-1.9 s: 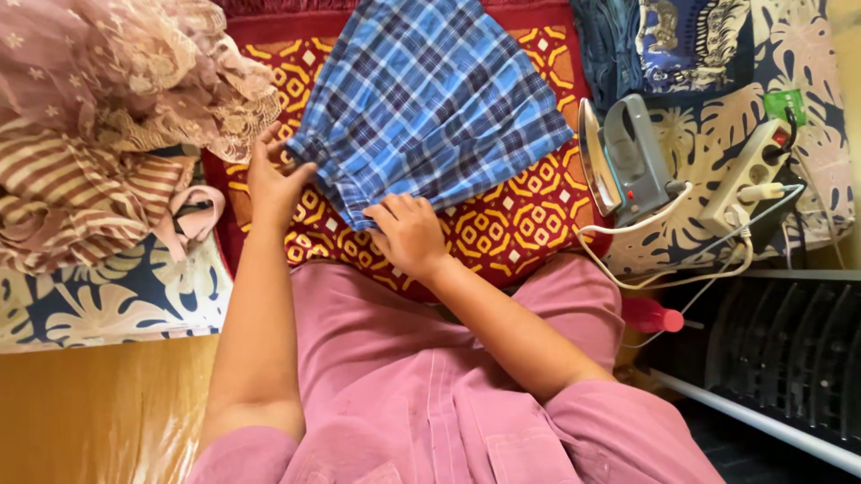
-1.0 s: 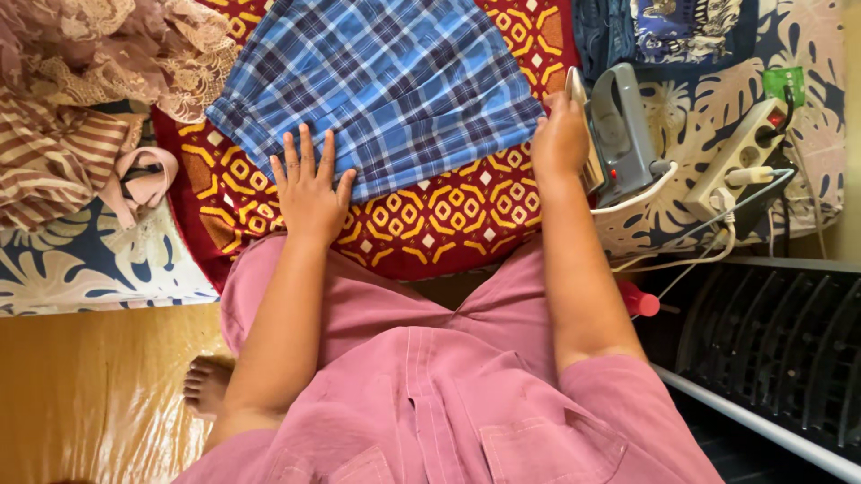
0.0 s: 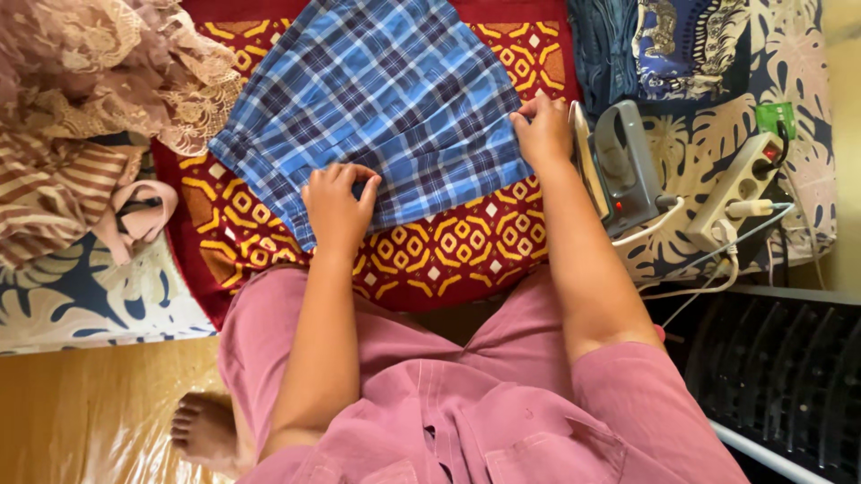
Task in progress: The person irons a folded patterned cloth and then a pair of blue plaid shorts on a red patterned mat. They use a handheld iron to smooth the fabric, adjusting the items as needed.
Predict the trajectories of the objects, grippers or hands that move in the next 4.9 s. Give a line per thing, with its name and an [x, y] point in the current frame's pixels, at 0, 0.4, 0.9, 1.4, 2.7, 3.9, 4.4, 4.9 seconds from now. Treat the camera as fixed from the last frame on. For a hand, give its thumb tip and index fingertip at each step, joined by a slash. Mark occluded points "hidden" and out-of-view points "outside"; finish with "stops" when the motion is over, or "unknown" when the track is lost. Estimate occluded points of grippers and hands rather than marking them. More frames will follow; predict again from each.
blue plaid shorts: [377, 114] [376, 118] [382, 122] [380, 124] [383, 125] [387, 126] stops
left hand: [377, 178]/[370, 178] [403, 175]/[393, 163] [410, 162]/[402, 163] [410, 160]/[401, 165] [394, 149]/[387, 146] [413, 162]/[399, 159] [407, 162]/[397, 162] [406, 162]/[394, 156]
right hand: [514, 116]/[528, 110] [514, 114]/[528, 111] [526, 111]/[538, 109] [532, 111]/[539, 105] [518, 75]/[523, 77] [535, 89]/[540, 82] [534, 97]/[540, 98] [531, 90]/[542, 86]

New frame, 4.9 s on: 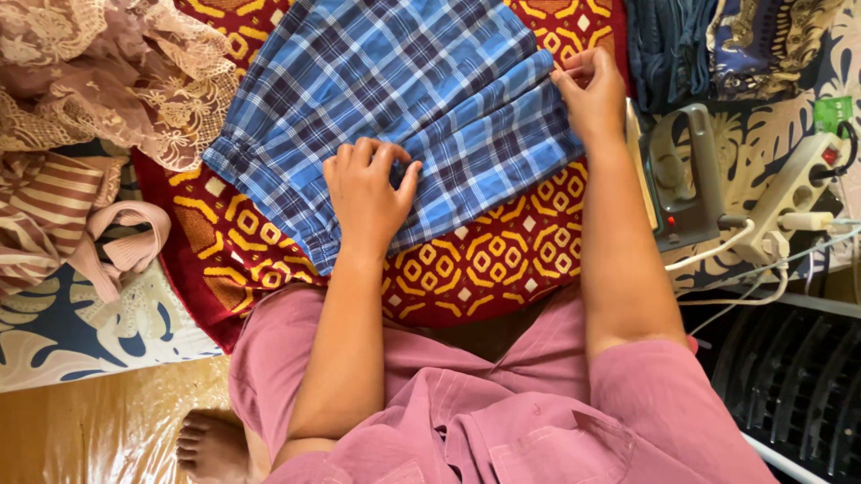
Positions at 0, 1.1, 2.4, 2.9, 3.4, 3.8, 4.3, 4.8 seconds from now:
blue plaid shorts: [396, 118] [380, 105] [379, 116] stops
gray electric iron: [677, 175] [677, 175] [677, 175] [677, 175] [677, 175] [656, 170] [597, 173] [586, 125]
left hand: [418, 163]/[403, 158] [399, 228]/[391, 221] [464, 207]/[450, 202] [456, 198]/[447, 199] [447, 197]/[470, 186] [460, 201]/[467, 183] [459, 201]/[464, 176] [460, 201]/[465, 176]
right hand: [557, 72]/[571, 68] [578, 111]/[584, 102] [569, 127]/[566, 110] [573, 116]/[570, 113] [569, 118]/[577, 110] [662, 132]/[705, 126] [568, 155]/[621, 131] [559, 106]/[611, 84]

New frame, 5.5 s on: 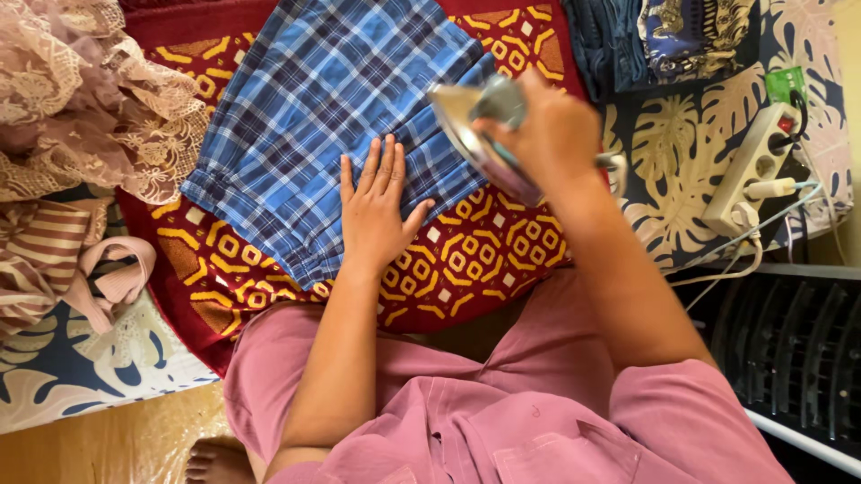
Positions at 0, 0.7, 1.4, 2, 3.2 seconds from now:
gray electric iron: [491, 134] [491, 104] [520, 76] [412, 167] [440, 139]
left hand: [432, 201]/[395, 144] [426, 194]/[393, 144] [423, 191]/[395, 145] [282, 207]/[231, 181] [254, 220]/[204, 198]
right hand: [474, 127]/[522, 101] [472, 86]/[511, 48] [509, 46]/[552, 22] [404, 155]/[437, 117] [422, 119]/[458, 84]

